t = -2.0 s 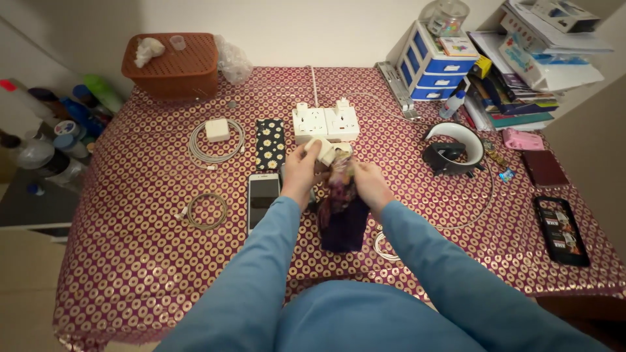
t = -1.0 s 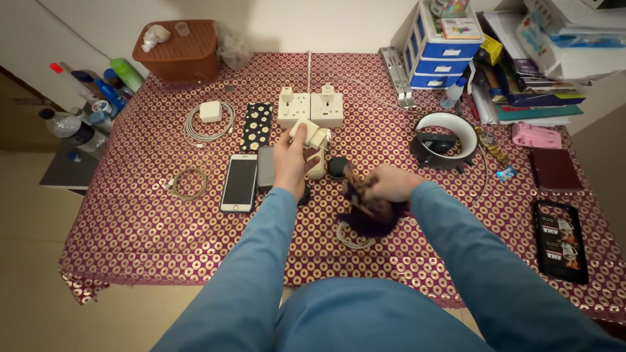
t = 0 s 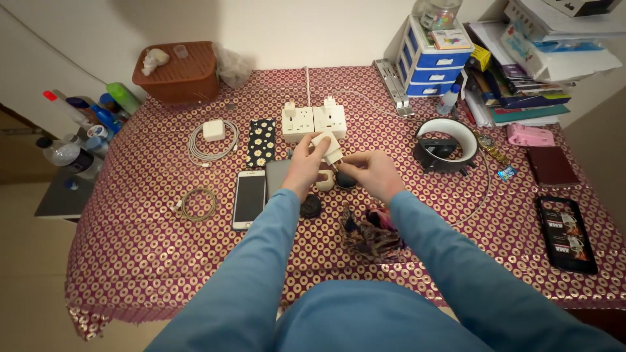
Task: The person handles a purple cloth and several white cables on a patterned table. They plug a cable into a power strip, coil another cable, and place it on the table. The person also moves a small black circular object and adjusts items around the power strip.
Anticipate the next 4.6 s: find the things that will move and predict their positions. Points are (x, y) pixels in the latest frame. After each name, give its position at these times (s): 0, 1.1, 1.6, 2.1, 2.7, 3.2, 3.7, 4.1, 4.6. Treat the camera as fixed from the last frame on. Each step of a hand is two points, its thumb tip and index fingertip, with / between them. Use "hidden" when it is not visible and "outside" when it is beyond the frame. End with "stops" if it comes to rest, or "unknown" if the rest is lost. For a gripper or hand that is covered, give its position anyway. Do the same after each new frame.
white USB charger adapter: (328, 147) (337, 106) (338, 110) (335, 111) (333, 112) (334, 110) (342, 118) stops
purple patterned cloth: (372, 233) (372, 233) (372, 233) (372, 233) (372, 233) (372, 233) (372, 233) (372, 233) (399, 244)
left hand: (327, 140)/(324, 136) (329, 103)/(326, 91) (331, 105)/(328, 94) (328, 102)/(324, 104) (330, 105)/(323, 110) (331, 105)/(322, 112) (308, 131)/(304, 133) (309, 180)/(309, 178) (328, 217)/(328, 211)
right hand: (343, 165)/(342, 163) (346, 110)/(341, 94) (344, 111)/(342, 93) (346, 115)/(338, 95) (352, 119)/(339, 102) (353, 120)/(340, 102) (371, 139)/(367, 129) (371, 198)/(371, 193) (391, 256)/(383, 234)

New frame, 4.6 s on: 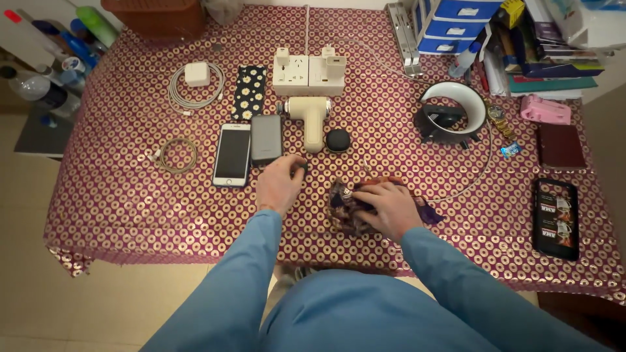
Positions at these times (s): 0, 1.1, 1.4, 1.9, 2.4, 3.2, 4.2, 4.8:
purple patterned cloth: (374, 204) (380, 174) stops
white USB cable: hidden (336, 172) (318, 175) (298, 140) (289, 143) (293, 136) (283, 138) (295, 115)
left hand: (301, 170)/(302, 164) (330, 161)/(331, 154) (313, 159)/(317, 158) (288, 135)/(301, 139) (285, 134)/(289, 142) (288, 127)/(295, 123) (278, 126)/(280, 128) (285, 102)/(287, 101)
right hand: (360, 215)/(356, 192) (353, 161)/(345, 158) (336, 163)/(331, 162) (321, 143)/(319, 142) (321, 148)/(322, 147) (301, 145)/(311, 137) (317, 133)/(325, 129) (325, 116)/(332, 124)

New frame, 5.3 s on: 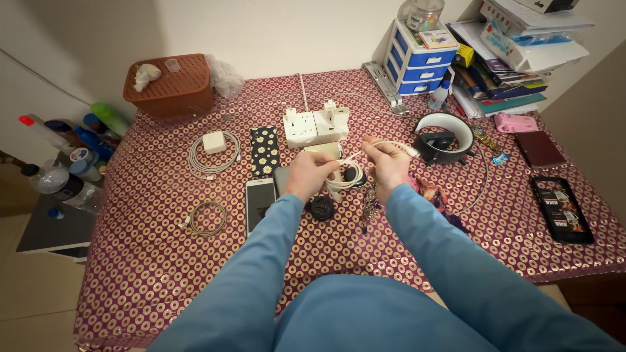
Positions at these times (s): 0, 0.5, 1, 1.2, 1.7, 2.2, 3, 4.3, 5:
white USB cable: (345, 172) (331, 168) (337, 172) (337, 173) (338, 165) (344, 169) (352, 145) (347, 147) (395, 184)
left hand: (337, 164)/(335, 167) (321, 161)/(320, 162) (333, 161)/(334, 163) (334, 161)/(334, 163) (321, 154)/(331, 149) (323, 160)/(330, 163) (313, 151)/(320, 152) (345, 159)/(348, 156) (330, 151)/(333, 155)
right hand: (363, 146)/(364, 140) (395, 129)/(417, 122) (348, 163)/(349, 150) (349, 167)/(354, 153) (350, 158)/(347, 144) (355, 160)/(350, 143) (368, 146)/(380, 123) (364, 147)/(357, 147) (366, 147)/(362, 156)

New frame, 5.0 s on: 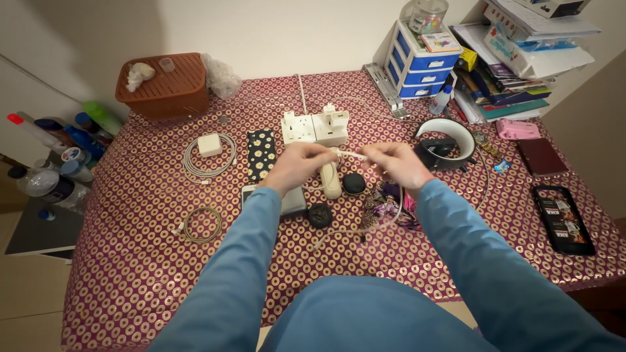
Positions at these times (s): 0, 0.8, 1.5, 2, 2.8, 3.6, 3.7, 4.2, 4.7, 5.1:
purple patterned cloth: (396, 206) (396, 206) (387, 210) (342, 197) (358, 182) (364, 176) (349, 176) (344, 176) (355, 161) (343, 158)
white USB cable: (396, 191) (404, 158) (376, 171) (350, 165) (348, 189) (423, 157) (409, 167) (400, 161) (373, 150) (333, 187)
left hand: (330, 157)/(333, 161) (257, 150)/(259, 158) (306, 142)/(307, 128) (339, 143)/(340, 124) (341, 176)/(344, 178) (305, 209)/(306, 211) (319, 186)/(322, 179) (339, 161)/(341, 162) (323, 192)/(325, 193) (339, 156)/(345, 158)
right hand: (366, 152)/(363, 161) (432, 159)/(429, 162) (400, 210)/(399, 192) (342, 170)/(341, 170) (366, 139)/(354, 148) (392, 135)/(384, 142) (375, 140)/(367, 146) (362, 131)/(352, 137) (387, 114)/(375, 123) (358, 121)/(350, 130)

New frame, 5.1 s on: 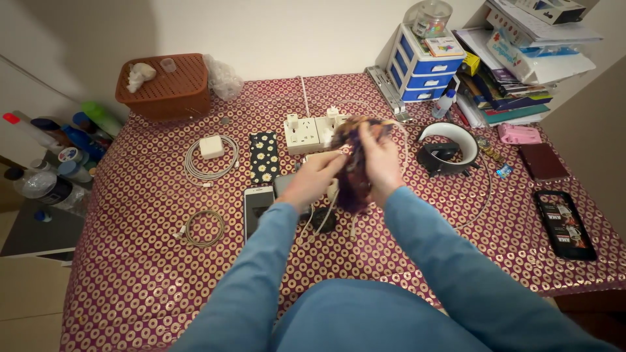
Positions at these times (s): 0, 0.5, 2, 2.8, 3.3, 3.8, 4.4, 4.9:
purple patterned cloth: (355, 164) (357, 170) (377, 156) (408, 169) (386, 173) (374, 188) stops
white USB cable: (337, 191) (345, 178) (354, 180) (333, 175) (344, 157) (377, 135) (353, 160) (387, 148)
left hand: (344, 160)/(350, 162) (345, 191)/(341, 193) (345, 197)/(345, 193) (286, 192)/(293, 204) (337, 159)/(340, 165) (302, 154)/(309, 160) (296, 139)/(308, 138) (347, 125)/(353, 122)
right hand: (364, 125)/(355, 133) (365, 131)/(358, 140) (388, 117)/(381, 125) (440, 128)/(435, 138) (369, 147)/(373, 137) (541, 96)/(519, 108) (456, 151)/(475, 145) (335, 182)/(332, 182)

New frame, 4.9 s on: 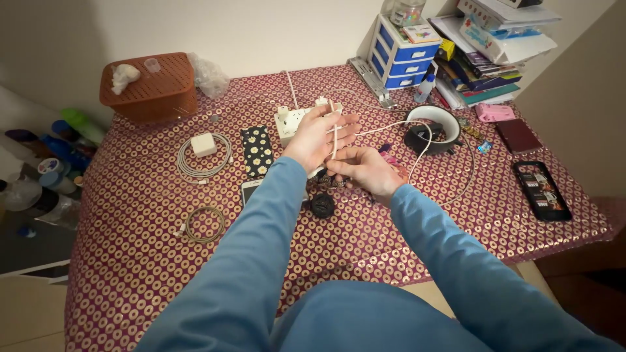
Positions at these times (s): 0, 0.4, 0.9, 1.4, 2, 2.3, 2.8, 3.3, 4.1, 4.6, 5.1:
white USB cable: (377, 130) (399, 124) (412, 114) (413, 92) (389, 111) (361, 168) (362, 168) (362, 169) (362, 169) (360, 172) (364, 166)
left hand: (337, 110)/(342, 108) (369, 118)/(378, 110) (395, 112)/(389, 107) (345, 99)/(348, 100) (333, 87)/(331, 84) (331, 96)/(330, 91) (335, 94)/(331, 90) (334, 97)/(332, 92) (339, 99)/(333, 93) (336, 101)/(334, 96) (325, 110)/(330, 115)
right hand: (330, 166)/(326, 167) (404, 108)/(395, 112) (426, 95)/(418, 93) (367, 94)/(360, 78) (332, 105)/(327, 104) (361, 70)/(357, 72) (344, 95)/(338, 91) (343, 97)/(339, 93) (341, 99)/(341, 95) (341, 104)/(340, 99) (339, 141)/(334, 140)

